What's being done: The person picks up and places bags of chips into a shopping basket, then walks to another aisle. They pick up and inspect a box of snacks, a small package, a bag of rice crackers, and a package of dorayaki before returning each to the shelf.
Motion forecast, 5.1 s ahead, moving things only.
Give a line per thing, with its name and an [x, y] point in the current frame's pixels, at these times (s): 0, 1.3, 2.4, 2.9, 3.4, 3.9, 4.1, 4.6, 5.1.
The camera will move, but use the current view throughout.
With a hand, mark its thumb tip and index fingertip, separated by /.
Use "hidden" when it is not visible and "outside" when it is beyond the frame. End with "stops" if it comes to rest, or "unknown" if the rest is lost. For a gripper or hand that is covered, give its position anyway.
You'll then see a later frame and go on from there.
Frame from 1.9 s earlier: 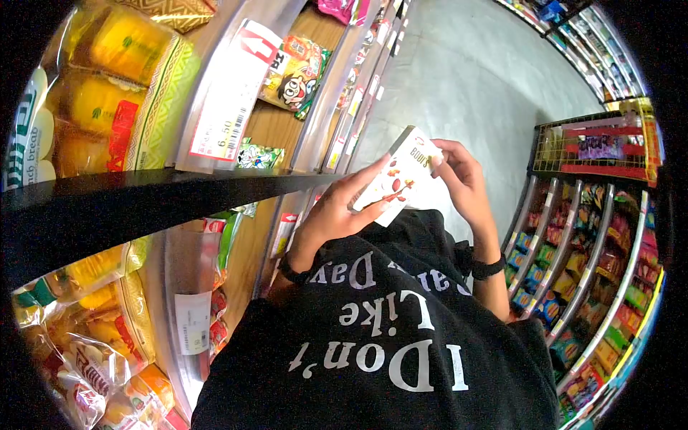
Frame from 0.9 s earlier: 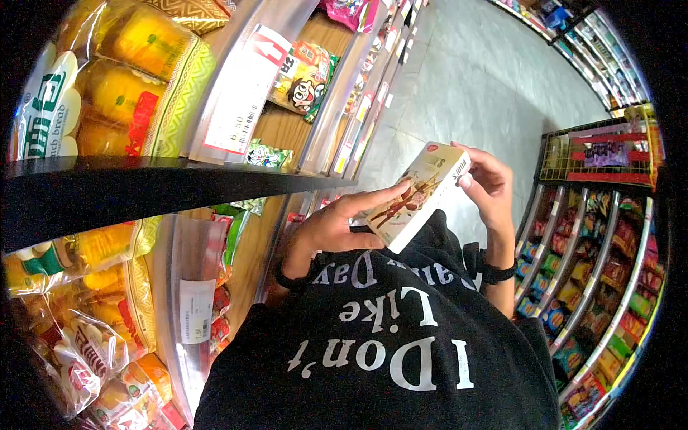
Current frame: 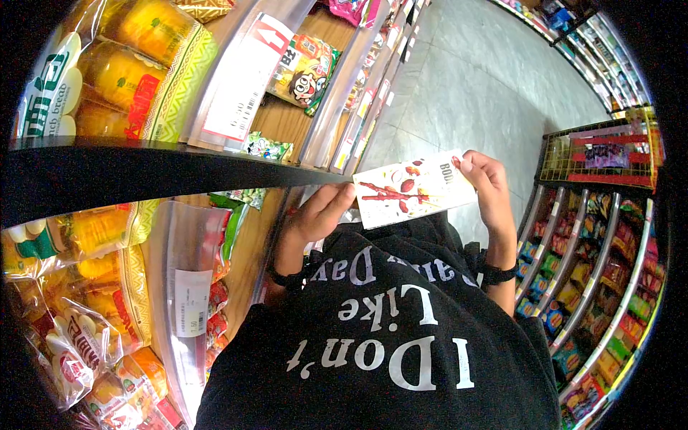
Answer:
white snack box: [415, 189] [392, 171] hidden hidden hidden hidden hidden hidden hidden
orange and green rice cracker bag: [302, 71] [302, 71] [302, 71] [302, 71] [305, 70] [310, 60] [343, 81] [381, 149] [378, 162]
left hand: [348, 180]/[366, 181] [355, 203]/[354, 167] [346, 204]/[345, 183] [346, 206]/[345, 186] [349, 208]/[348, 190] [347, 204]/[348, 179] [345, 194]/[344, 169] [391, 195]/[390, 167] [365, 201]/[378, 160]
right hand: [461, 157]/[456, 173] [428, 150]/[426, 137] [339, 133]/[338, 108] [338, 148]/[328, 125] [305, 98]/[328, 40] [314, 90]/[331, 19] [368, 128]/[393, 64] [407, 206]/[437, 130] [434, 190]/[430, 166]

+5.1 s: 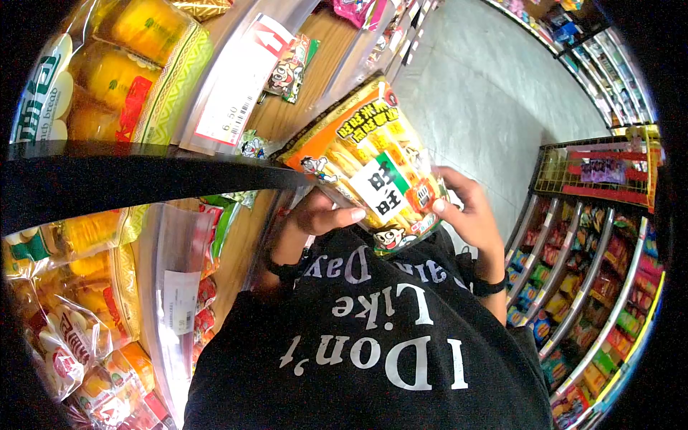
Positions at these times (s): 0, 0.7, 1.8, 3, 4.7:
orange and green rice cracker bag: [371, 170] [390, 141] [392, 154] [384, 162] [372, 170]
left hand: [356, 207]/[372, 167] [384, 190]/[382, 159] [379, 201]/[380, 183] [378, 203]/[375, 153] [354, 201]/[379, 166]
right hand: [426, 200]/[424, 175] [431, 179]/[426, 177] [418, 199]/[418, 175] [406, 211]/[409, 176] [406, 204]/[406, 170]

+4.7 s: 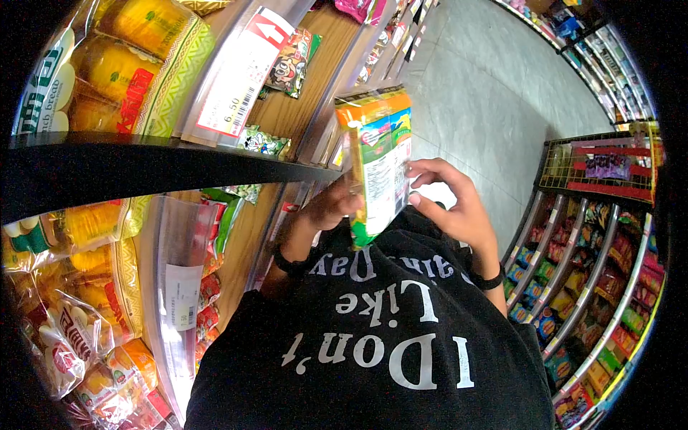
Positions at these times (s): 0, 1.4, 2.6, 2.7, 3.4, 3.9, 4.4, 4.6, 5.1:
orange and green rice cracker bag: [376, 163] [339, 70] [303, 47] stops
clear dorayaki pack with purple label: hidden hidden [381, 38] [381, 38] [395, 36] [404, 35] [460, 26] [461, 23] [468, 15]
left hand: [359, 194]/[383, 160] [340, 96]/[327, 94] [413, 104]/[411, 90] [407, 83]/[403, 65] [390, 54]/[367, 42] [410, 53]/[391, 21] [460, 53]/[461, 11] [464, 53]/[462, 9] [459, 37]/[441, 3]
right hand: [411, 198]/[411, 163] [435, 182]/[441, 149] [494, 152]/[490, 140] [492, 141]/[488, 130] [499, 58]/[497, 54] [479, 42]/[474, 38] [469, 29]/[466, 28] [472, 27]/[469, 26] [480, 23]/[481, 21]

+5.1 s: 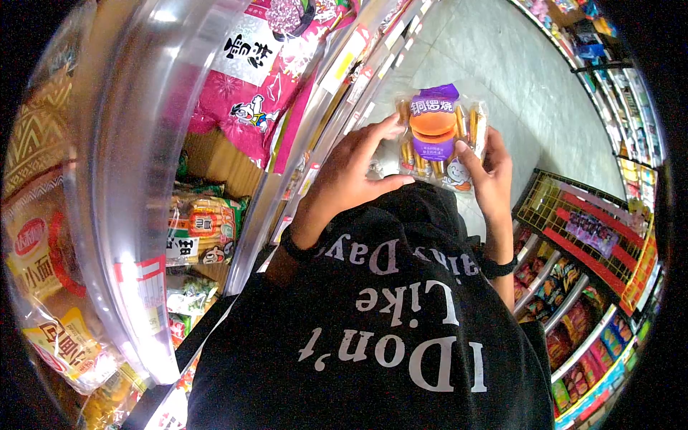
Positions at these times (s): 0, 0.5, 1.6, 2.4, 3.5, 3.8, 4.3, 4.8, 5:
clear dorayaki pack with purple label: [439, 138] [436, 131] [415, 168] [441, 137] [398, 202] [405, 200] [426, 150] [338, 123] [319, 118]
left hand: [409, 178]/[397, 113] [415, 201]/[406, 114] [374, 183]/[385, 123] [400, 152]/[389, 107] [325, 213]/[376, 164] [333, 214]/[375, 166] [405, 164]/[393, 118] [314, 129]/[303, 122] [303, 128]/[291, 124]
right hand: [458, 141]/[467, 123] [430, 163]/[459, 122] [445, 195]/[440, 156] [453, 166]/[464, 144] [450, 193]/[451, 148] [450, 191]/[443, 159] [458, 154]/[470, 141] [474, 150]/[475, 136] [478, 150]/[477, 139]

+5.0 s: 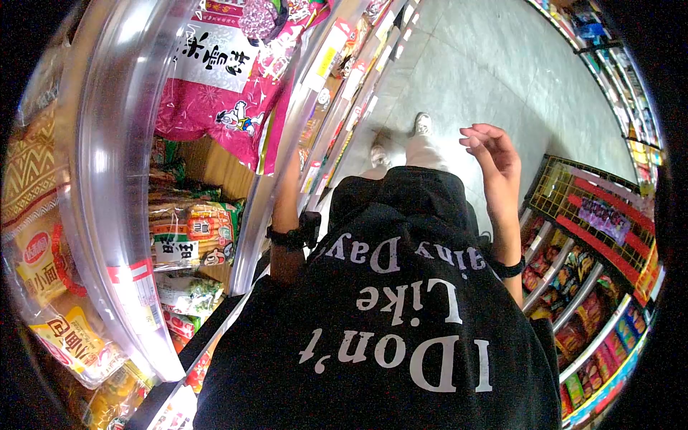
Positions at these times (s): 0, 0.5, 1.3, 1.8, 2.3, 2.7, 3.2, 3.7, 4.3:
clear dorayaki pack with purple label: hidden hidden hidden hidden [304, 168] [317, 166] [391, 162] [402, 174] [444, 162]
left hand: [299, 127]/[288, 123] [300, 128]/[291, 127] [290, 136]/[286, 139] [284, 159]/[283, 162] [286, 164]/[276, 165] [306, 172]/[304, 166] [366, 164]/[367, 152] [388, 178]/[385, 157] [392, 215]/[405, 166]
right hand: [474, 136]/[473, 124] [478, 138]/[474, 129] [462, 139]/[459, 136] [450, 145]/[449, 139] [446, 144]/[447, 139] [441, 147]/[442, 141] [404, 184]/[407, 127] [413, 190]/[411, 146] [468, 166]/[462, 140]

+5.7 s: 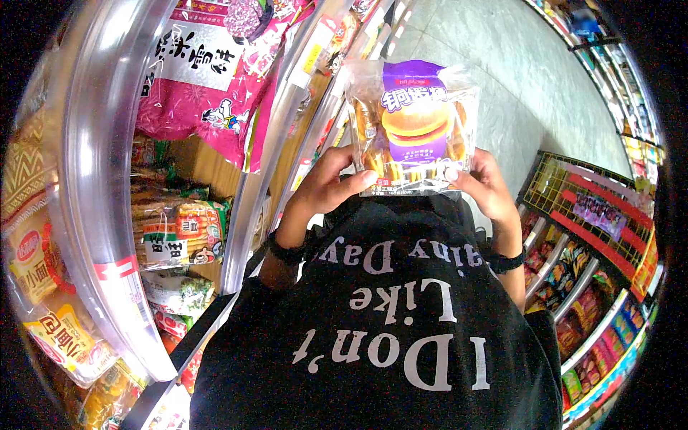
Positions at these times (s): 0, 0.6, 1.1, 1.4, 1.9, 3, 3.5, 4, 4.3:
clear dorayaki pack with purple label: [414, 129] [414, 122] [390, 146] hidden hidden [314, 138] hidden hidden hidden
left hand: [373, 173]/[386, 155] [377, 160]/[363, 112] [357, 150]/[361, 106] unknown
right hand: [445, 170]/[434, 155] [447, 173]/[442, 151] [430, 215]/[425, 163] [428, 229]/[411, 173] [418, 209]/[406, 164] [414, 170]/[416, 149] [403, 160]/[405, 142] [400, 159]/[402, 141] [398, 160]/[398, 142]

